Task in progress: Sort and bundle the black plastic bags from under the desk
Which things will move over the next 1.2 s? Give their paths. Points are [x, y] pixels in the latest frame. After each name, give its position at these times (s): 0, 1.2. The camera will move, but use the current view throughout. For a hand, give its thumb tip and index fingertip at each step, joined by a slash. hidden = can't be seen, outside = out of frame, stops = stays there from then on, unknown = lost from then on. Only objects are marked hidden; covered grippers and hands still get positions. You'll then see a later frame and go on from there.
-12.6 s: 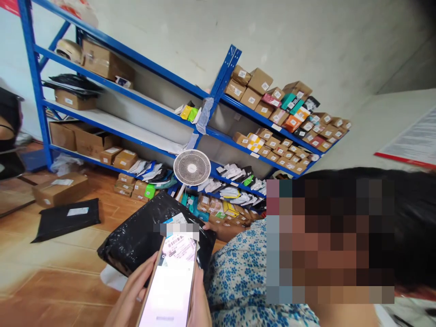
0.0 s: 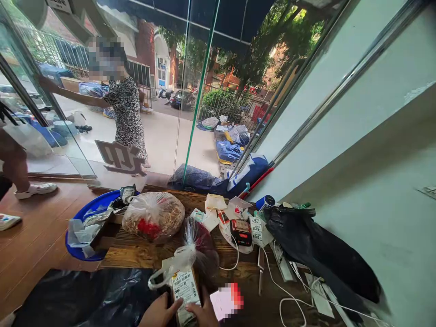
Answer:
black plastic bag: [92, 298] [9, 325]
flat packet with white and yellow label: [185, 292] [192, 274]
right hand: [188, 305]/[192, 283] outside/[42, 293]

